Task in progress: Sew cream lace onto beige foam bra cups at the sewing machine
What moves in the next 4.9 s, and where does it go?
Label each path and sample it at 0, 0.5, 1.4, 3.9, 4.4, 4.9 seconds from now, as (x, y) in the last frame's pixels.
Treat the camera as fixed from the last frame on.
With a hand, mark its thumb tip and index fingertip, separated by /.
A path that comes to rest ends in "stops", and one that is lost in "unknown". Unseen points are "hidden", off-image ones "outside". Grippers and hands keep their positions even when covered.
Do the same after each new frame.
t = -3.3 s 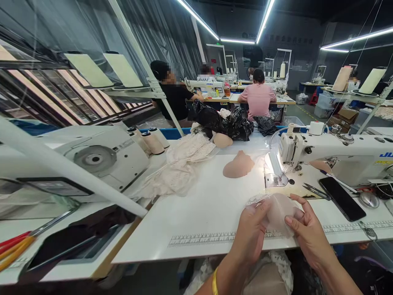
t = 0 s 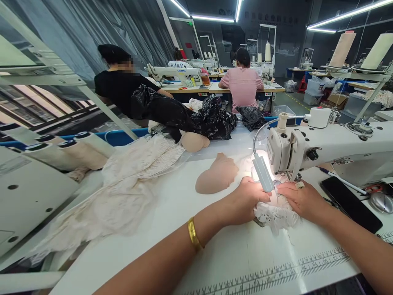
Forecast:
beige foam bra cup with cream lace: (274, 206) (274, 204) (272, 199) (267, 193) (267, 192) (261, 179)
left hand: (264, 210)/(256, 214) (256, 211)/(266, 211) (257, 205)/(265, 206) unknown
right hand: (288, 196)/(276, 197) (291, 197)/(280, 199) (292, 192)/(282, 190) (288, 185)/(285, 187) (289, 187)/(285, 187) (287, 196)/(282, 198)

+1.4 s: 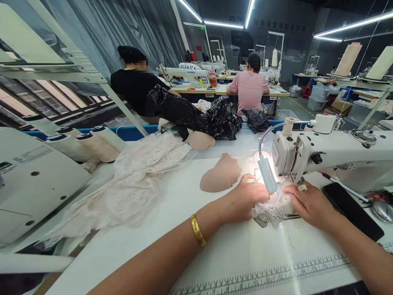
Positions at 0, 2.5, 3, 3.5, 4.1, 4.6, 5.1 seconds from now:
beige foam bra cup with cream lace: (274, 201) (270, 194) (269, 194) (264, 181) (261, 180) (256, 167) (254, 166)
right hand: (294, 195)/(284, 193) (291, 188)/(287, 190) (291, 190)/(287, 190) (288, 199)/(284, 200) (286, 202)/(280, 208) (286, 196)/(279, 196) (286, 196)/(279, 196)

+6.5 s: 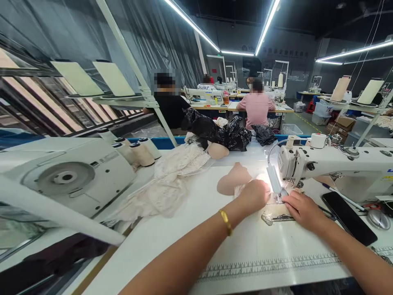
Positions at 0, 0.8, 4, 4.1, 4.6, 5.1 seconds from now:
beige foam bra cup with cream lace: (253, 185) (259, 260) hidden hidden hidden hidden
cream lace piece: hidden hidden outside (96, 157) (258, 246) (260, 227)
black thread snips: (328, 214) (328, 214) (315, 208) (313, 213) (266, 245) (313, 216)
left hand: (264, 193)/(265, 200) (253, 257)/(258, 238) (101, 111)/(103, 106) (179, 159)/(182, 154) (261, 253)/(265, 218) (202, 199)/(210, 186)
right hand: (288, 203)/(281, 203) (266, 255)/(262, 225) (318, 213)/(312, 208) (315, 214)/(311, 212) (268, 243)/(267, 246) (312, 221)/(312, 212)

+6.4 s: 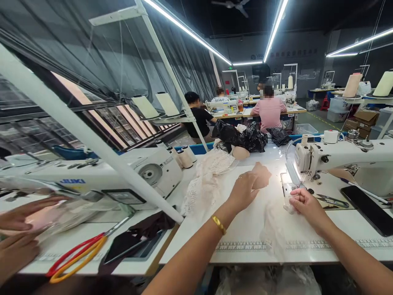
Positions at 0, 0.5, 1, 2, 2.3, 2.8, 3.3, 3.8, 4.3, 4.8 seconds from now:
cream lace piece: (278, 223) (276, 219) (277, 222) (279, 220) (280, 226) (283, 207) (288, 208) (294, 203) stops
beige foam bra cup: hidden hidden hidden hidden (288, 215) (284, 201) (290, 199) (295, 197) stops
stack of beige foam bra cups: (240, 153) (240, 155) (233, 154) (241, 180) (236, 178) stops
left hand: (257, 191)/(260, 180) (250, 151)/(241, 147) (244, 155)/(242, 150) (247, 173)/(248, 175) (279, 204)/(278, 208) (285, 196)/(277, 195) (284, 204)/(286, 208) (289, 200)/(287, 206) (289, 199)/(290, 204) (289, 199)/(288, 206)
right hand: (288, 198)/(290, 197) (286, 204)/(285, 204) (286, 204)/(285, 206) (295, 206)/(294, 202) (295, 198)/(293, 199) (301, 197)/(298, 187) (297, 201)/(299, 207) (305, 201)/(297, 203) stops

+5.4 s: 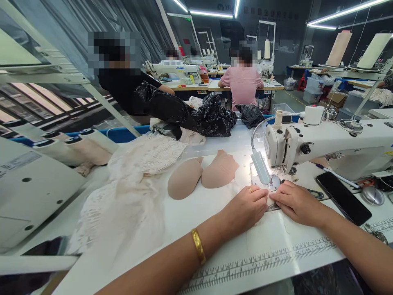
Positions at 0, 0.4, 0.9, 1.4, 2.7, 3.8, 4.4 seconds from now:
cream lace piece: (268, 203) (270, 197) (269, 197) (268, 194) (252, 246) (258, 236) (262, 210)
beige foam bra cup: (269, 197) (269, 192) (269, 192) (268, 190) (266, 249) (271, 240) (269, 211)
left hand: (267, 204)/(264, 211) (268, 194)/(264, 202) (266, 191)/(261, 200) (266, 184)/(262, 192) (247, 224)/(261, 223) (265, 223)/(269, 212) (258, 191)/(263, 192)
right hand: (279, 200)/(269, 201) (279, 194)/(271, 193) (279, 193)/(270, 191) (280, 193)/(272, 192) (275, 248)/(278, 205) (276, 236)/(280, 201) (276, 207)/(280, 188)

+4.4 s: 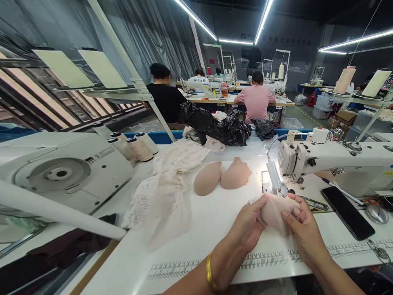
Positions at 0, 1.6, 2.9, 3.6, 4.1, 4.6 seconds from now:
cream lace piece: (271, 211) (282, 225) (281, 210) (281, 206) (284, 200) (276, 197)
beige foam bra cup: (278, 213) (279, 202) (276, 196) (275, 193) (276, 190) (270, 189)
left hand: (269, 194)/(273, 196) (268, 214)/(265, 222) (265, 200)/(265, 207) (265, 197)/(266, 204) (271, 194)/(270, 203) (273, 204)/(273, 202)

